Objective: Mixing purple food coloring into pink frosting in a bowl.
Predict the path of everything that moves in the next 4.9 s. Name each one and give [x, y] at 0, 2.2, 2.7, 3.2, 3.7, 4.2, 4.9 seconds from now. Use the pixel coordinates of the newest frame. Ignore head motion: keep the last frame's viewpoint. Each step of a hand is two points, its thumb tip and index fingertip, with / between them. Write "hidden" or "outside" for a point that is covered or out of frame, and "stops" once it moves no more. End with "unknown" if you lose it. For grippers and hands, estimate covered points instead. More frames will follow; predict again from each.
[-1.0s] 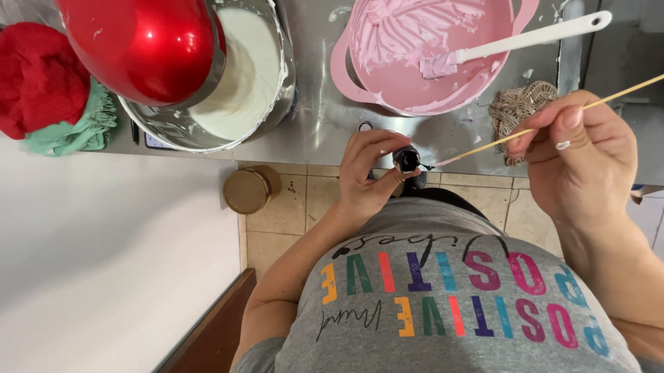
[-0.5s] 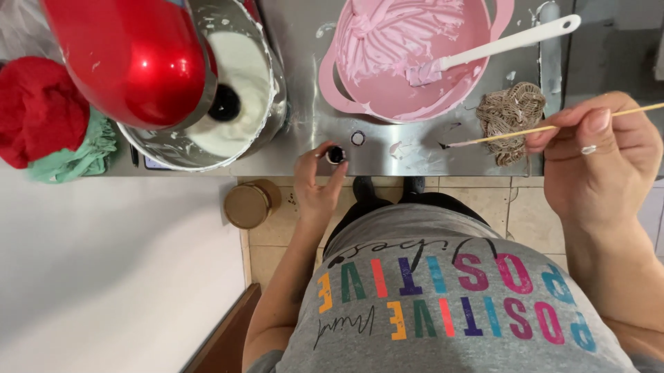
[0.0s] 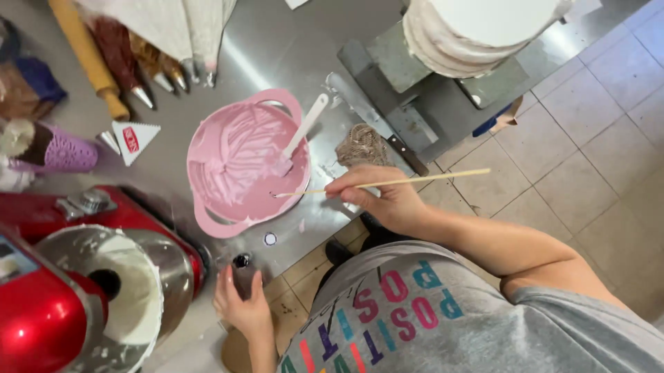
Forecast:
wooden skewer: [382, 183] [330, 120] [377, 99] stops
left hand: [260, 273]/[233, 267] [360, 100]/[361, 92] [383, 101]/[390, 100] [385, 104]/[399, 108] [391, 108]/[401, 109] [385, 107]/[395, 106] [384, 103]/[392, 108]

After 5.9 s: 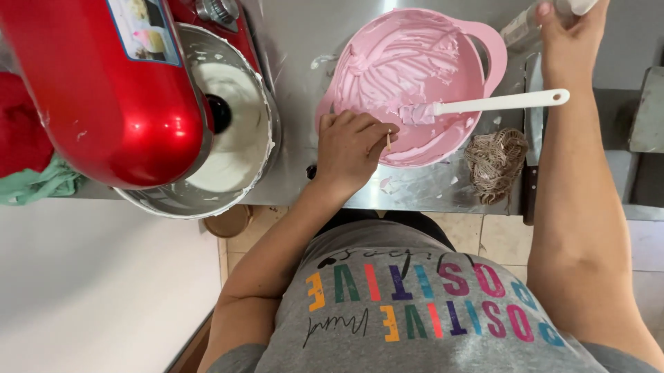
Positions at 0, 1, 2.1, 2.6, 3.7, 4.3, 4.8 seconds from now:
wooden skewer: [388, 140] [460, 166] [410, 165] [417, 179] [435, 190] [443, 189] [538, 124]
pink mixing bowl: [411, 87] [411, 87] [396, 118] [405, 122] [418, 132] [407, 124] [395, 113]
white-handled spatula: [483, 105] [483, 105] [421, 153] [424, 159] [442, 174] [433, 170] [441, 138]
left hand: [390, 135]/[396, 133] [369, 138]/[349, 96] [343, 173]/[334, 178] [354, 175]/[340, 181] [368, 188]/[361, 183] [352, 178]/[347, 172] [335, 167]/[330, 159]
right hand: [543, 3]/outside [483, 203]/[468, 190] [452, 193]/[439, 176] [448, 202]/[437, 186] [450, 217]/[442, 201] [473, 219]/[464, 210] [528, 148]/[525, 146]

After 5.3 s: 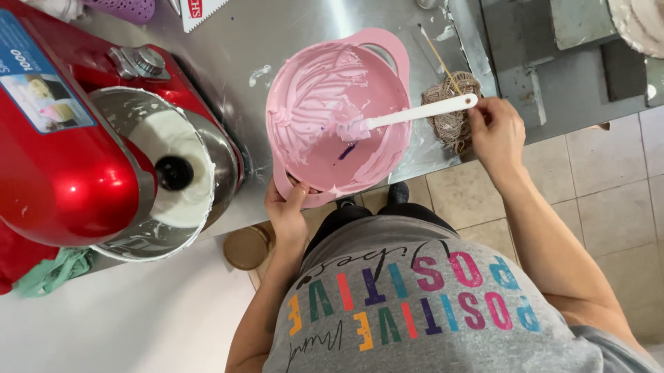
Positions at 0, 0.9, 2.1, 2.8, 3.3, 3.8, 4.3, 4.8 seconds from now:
wooden skewer: [456, 86] [460, 105] [447, 123] stops
pink mixing bowl: [338, 118] [344, 122] [363, 130] [372, 131] [371, 129] [372, 132] [371, 129] [364, 129]
white-handled spatula: [409, 115] [409, 115] [414, 148] [448, 139] [411, 200] [433, 119] [397, 192] [383, 176]
left hand: [304, 184]/[296, 182] [308, 189]/[305, 189] [331, 198]/[323, 208] [335, 198]/[325, 208] [340, 200]/[331, 209] [339, 196]/[330, 204] [339, 197]/[334, 190] [336, 195]/[328, 202]
right hand: [473, 109]/[476, 107] [474, 126]/[483, 119] [432, 161]/[419, 142] [474, 161]/[460, 138] [435, 214]/[419, 197] [479, 153]/[450, 128] [418, 206]/[404, 188] [411, 199]/[396, 184]

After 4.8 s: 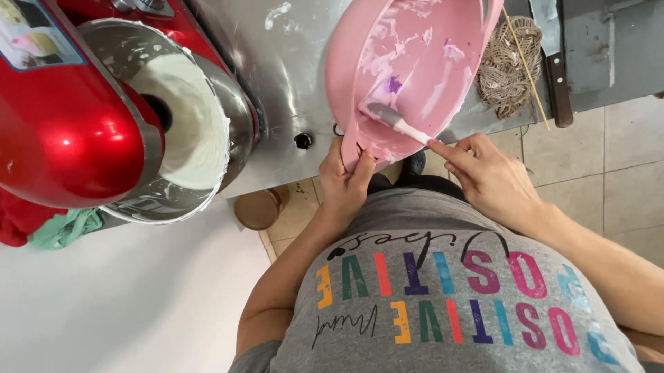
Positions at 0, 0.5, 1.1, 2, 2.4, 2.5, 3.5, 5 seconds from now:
white-handled spatula: [417, 135] [453, 113] [434, 146] [486, 82] [428, 135] [446, 129] [446, 148] [457, 109]
right hand: [452, 163]/[436, 145] [480, 143]/[460, 124] [472, 170]/[452, 146] [526, 119]/[507, 86] [488, 151]/[449, 136] [503, 141]/[463, 126] [494, 171]/[463, 148] [489, 149]/[466, 123]

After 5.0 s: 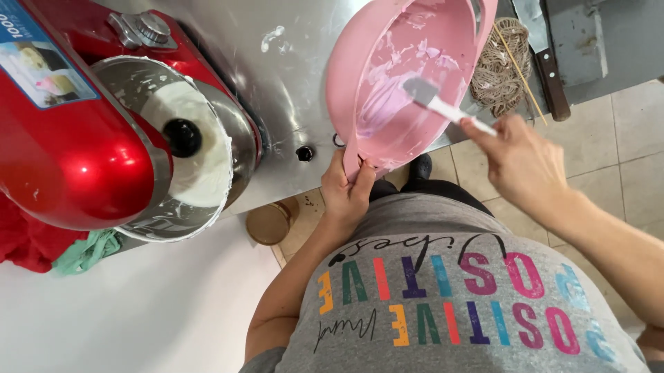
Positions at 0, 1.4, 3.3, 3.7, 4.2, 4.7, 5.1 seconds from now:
pink mixing bowl: [405, 83] [408, 79] [409, 85] [411, 75] [520, 95] [434, 74] [416, 83]
white-handled spatula: [452, 113] [483, 57] [422, 4] [413, 97] [544, 73] [440, 89] [435, 100]
left hand: [367, 164]/[361, 161] [366, 161]/[359, 166] [362, 150]/[353, 156] [360, 150]/[352, 156] [435, 158]/[435, 143] [380, 154]/[369, 159] [370, 158]/[358, 164]
right hand: [487, 150]/[462, 126] [552, 105]/[513, 70] [452, 34]/[456, 36] [445, 109]/[442, 97] [585, 84]/[573, 62] [502, 83]/[464, 71] [491, 82]/[455, 78]

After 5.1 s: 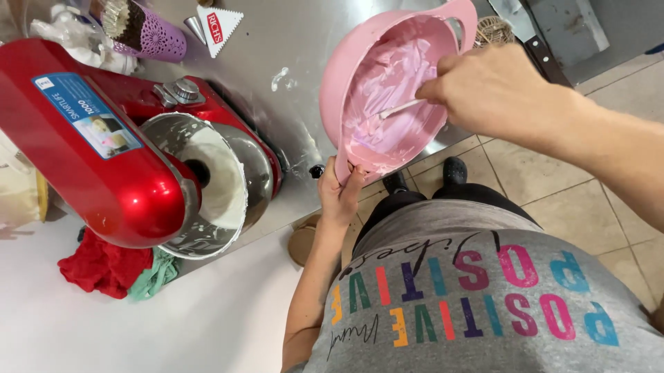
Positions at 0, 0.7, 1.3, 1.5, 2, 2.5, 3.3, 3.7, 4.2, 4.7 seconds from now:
white-handled spatula: [405, 107] [412, 104] [413, 60] [402, 110] [417, 81] [423, 111] [436, 95] [440, 116] [407, 168] [424, 139]
right hand: [450, 82]/[420, 85] [459, 100]/[431, 94] [465, 72]/[432, 55] [450, 91]/[427, 92] [469, 91]/[427, 77] [488, 103]/[449, 99] [505, 103]/[467, 86] [484, 135]/[461, 112] [440, 178]/[423, 167] [467, 155]/[445, 142]

